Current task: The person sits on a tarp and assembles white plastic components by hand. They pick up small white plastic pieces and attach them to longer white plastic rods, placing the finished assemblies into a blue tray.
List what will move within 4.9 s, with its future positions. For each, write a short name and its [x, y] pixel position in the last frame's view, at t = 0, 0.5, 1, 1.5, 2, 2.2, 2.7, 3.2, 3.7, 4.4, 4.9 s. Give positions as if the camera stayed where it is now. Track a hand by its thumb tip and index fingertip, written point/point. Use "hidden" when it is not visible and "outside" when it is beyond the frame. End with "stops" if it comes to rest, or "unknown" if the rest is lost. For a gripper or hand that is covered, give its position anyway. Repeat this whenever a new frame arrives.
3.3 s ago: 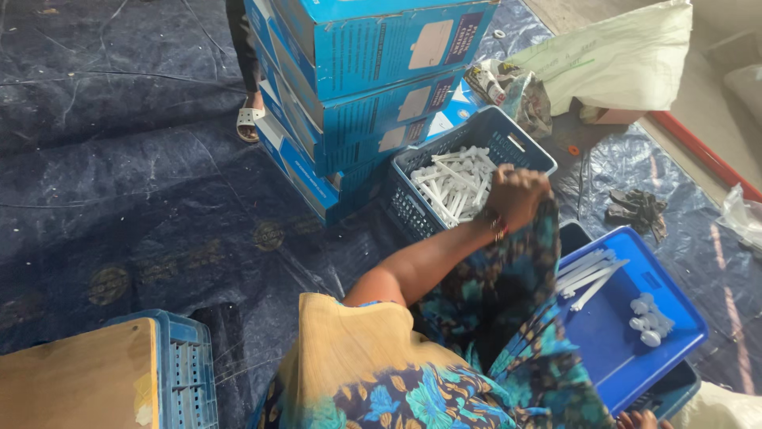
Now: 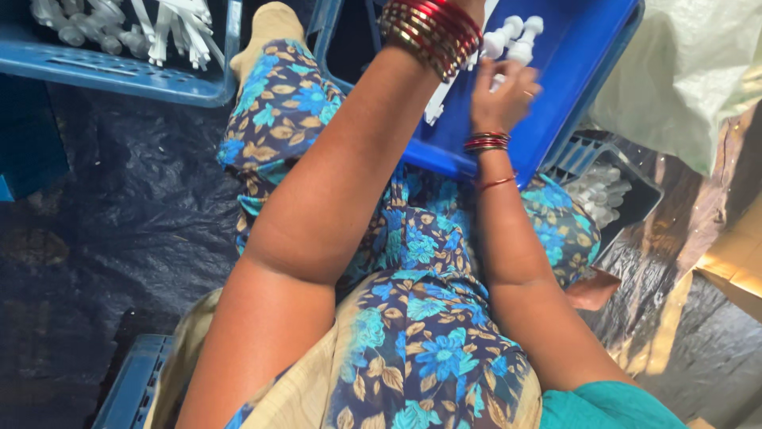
long white plastic rod: hidden [563, 47] [630, 61] [589, 68] [598, 60] [606, 84] [600, 38] [575, 90] [570, 88] [583, 97] [584, 94]
white plastic valve fitting: hidden hidden [575, 45] [516, 35] [509, 45] [517, 52] [510, 49] [520, 37] [529, 43] [530, 52] [539, 49]
right hand: [479, 64]/[492, 68] [520, 68]/[532, 65] [580, 65]/[590, 59] [603, 47]/[615, 34] [591, 55]/[615, 36] [621, 60]/[648, 43] [597, 51]/[601, 26] [546, 61]/[568, 30] [531, 66]/[550, 35] [536, 76]/[549, 49] [544, 70]/[558, 45]

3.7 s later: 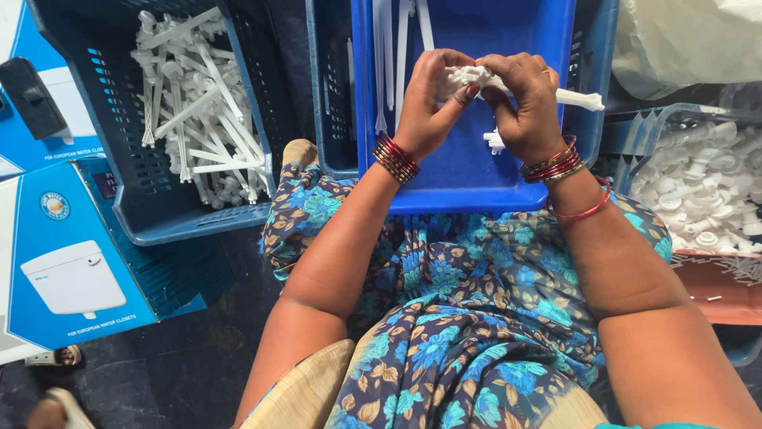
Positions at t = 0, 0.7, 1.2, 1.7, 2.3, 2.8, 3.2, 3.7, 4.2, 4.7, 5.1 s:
long white plastic rod: [533, 91] [551, 92] [549, 89] [572, 83] [566, 82] [579, 82] [582, 81] [573, 82] [501, 67] [438, 53] [465, 36]
white plastic valve fitting: [460, 81] [471, 84] [476, 79] [480, 84] [485, 82] [482, 88] [482, 90] [480, 88] [440, 85] [402, 83] [409, 75]
left hand: [476, 86]/[466, 62] [480, 90]/[469, 74] [489, 83]/[476, 64] [489, 91]/[478, 72] [495, 89]/[485, 66] [494, 100]/[482, 73] [494, 102]/[482, 78] [484, 84]/[475, 83] [423, 63]/[433, 54] [389, 55]/[390, 64] [396, 48]/[398, 52]
right hand: [487, 91]/[480, 63] [499, 96]/[486, 73] [501, 87]/[493, 66] [510, 89]/[495, 73] [507, 89]/[498, 72] [513, 93]/[501, 79] [507, 96]/[497, 82] [506, 95]/[492, 78] [739, 124]/outside [609, 269]/[636, 259] [588, 255]/[599, 253]

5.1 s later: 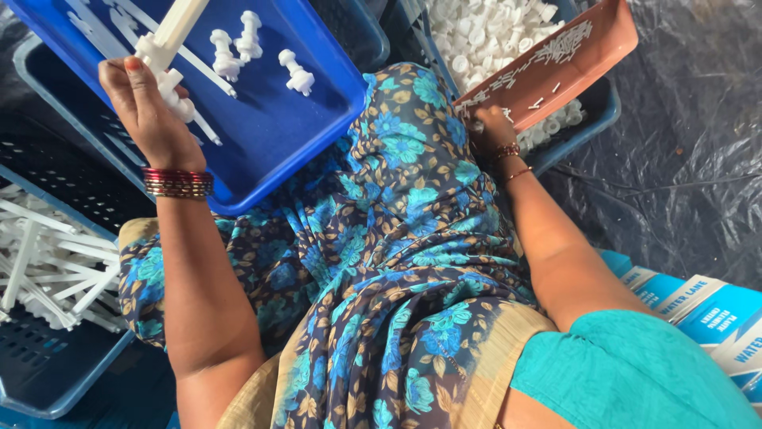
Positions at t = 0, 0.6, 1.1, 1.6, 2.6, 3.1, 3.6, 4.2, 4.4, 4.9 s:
long white plastic rod: [185, 12] outside outside outside outside [311, 35] [310, 48] [296, 44] [303, 43] [305, 40]
white plastic valve fitting: [164, 79] [175, 82] [206, 59] [224, 59] [229, 45] [239, 63] [228, 75] [228, 85] [232, 86] [239, 88]
tiny white plastic pin: hidden hidden outside [208, 42] hidden hidden hidden hidden hidden hidden
left hand: [128, 63]/[143, 67] [140, 62]/[152, 69] [179, 46]/[188, 43] [191, 33]/[210, 46] [215, 29]/[219, 37] [233, 61]/[229, 58] [249, 73]/[225, 61] [259, 94]/[227, 61] [257, 101]/[222, 60] [262, 104]/[228, 65]
right hand: [467, 125]/[472, 117] [485, 99]/[488, 103] outside [215, 43]/[212, 33] [231, 44]/[242, 42] [241, 94]/[239, 53] [234, 89]/[238, 57] [247, 96]/[225, 58] [255, 96]/[236, 62] [263, 97]/[241, 64]

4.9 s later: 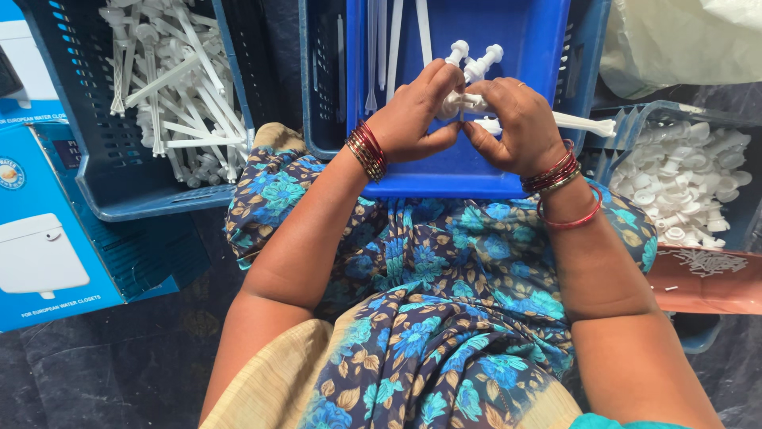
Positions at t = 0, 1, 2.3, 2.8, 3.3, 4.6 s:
white plastic valve fitting: [451, 105] [376, 14] hidden hidden hidden hidden
long white plastic rod: hidden hidden [467, 4] outside outside outside
white plastic valve fitting: hidden hidden hidden [482, 76] [434, 39] [449, 26]
left hand: [457, 129]/[461, 83] [392, 25]/outside outside [475, 38]/[480, 42] [422, 34]/[408, 39] [472, 21]/[456, 7]
right hand: [464, 127]/[471, 91] [503, 73]/[539, 18] [492, 59]/[488, 46] [551, 56]/[547, 37] [621, 24]/[627, 18] [608, 17]/outside

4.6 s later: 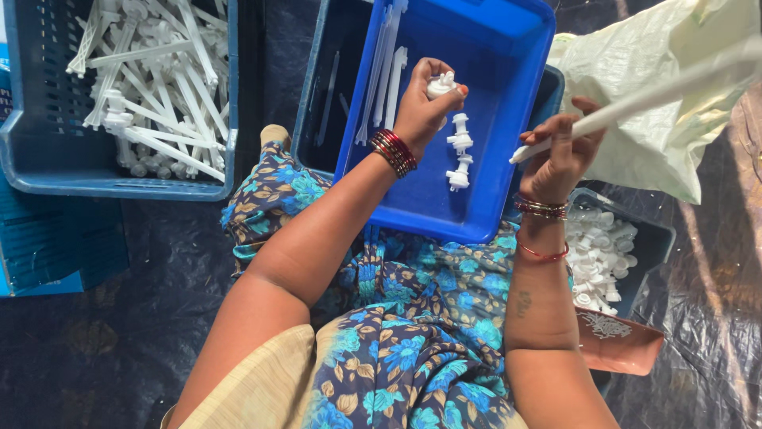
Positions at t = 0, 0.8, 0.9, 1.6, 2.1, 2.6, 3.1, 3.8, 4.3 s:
long white plastic rod: [637, 102] [511, 94] [499, 102] [495, 141] [504, 148] [501, 149] [497, 144] [503, 153] [507, 156]
white plastic valve fitting: [443, 88] [451, 92] [454, 96] [457, 112] [461, 115] [462, 116] [464, 116] [462, 123] [461, 126]
left hand: [463, 90]/[451, 76] [472, 96]/[460, 80] [474, 103]/[463, 84] [477, 124]/[470, 100] [479, 129]/[476, 105] [477, 131]/[477, 104] [475, 127]/[475, 103] [470, 137]/[476, 113] [470, 136]/[469, 117]
right hand: [566, 115]/[581, 96] [499, 123]/[522, 96] [497, 126]/[509, 101] [477, 132]/[480, 114] [473, 128]/[478, 115] [473, 128]/[477, 115] [471, 128]/[479, 112] [473, 136]/[480, 121] [475, 138]/[477, 123]

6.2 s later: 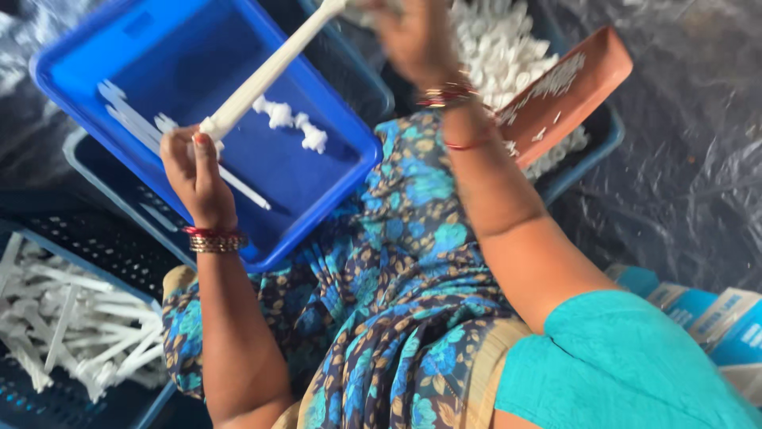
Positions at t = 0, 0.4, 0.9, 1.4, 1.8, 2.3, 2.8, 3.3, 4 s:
long white plastic rod: [274, 67] [272, 49] [281, 41] [263, 25] [250, 18] [268, 18] [259, 24] [254, 46] [271, 37]
white plastic valve fitting: [210, 138] [220, 137] [228, 123] [225, 118] [225, 125] [243, 127] [243, 138] [249, 135] [249, 121]
left hand: [202, 136]/[205, 137] [205, 123]/[211, 129] [213, 108]/[220, 117] [206, 101]/[215, 109] [202, 106]/[213, 112] [220, 112]/[231, 115] [223, 131]/[232, 131] [226, 122]/[240, 122] [241, 118]/[243, 114]

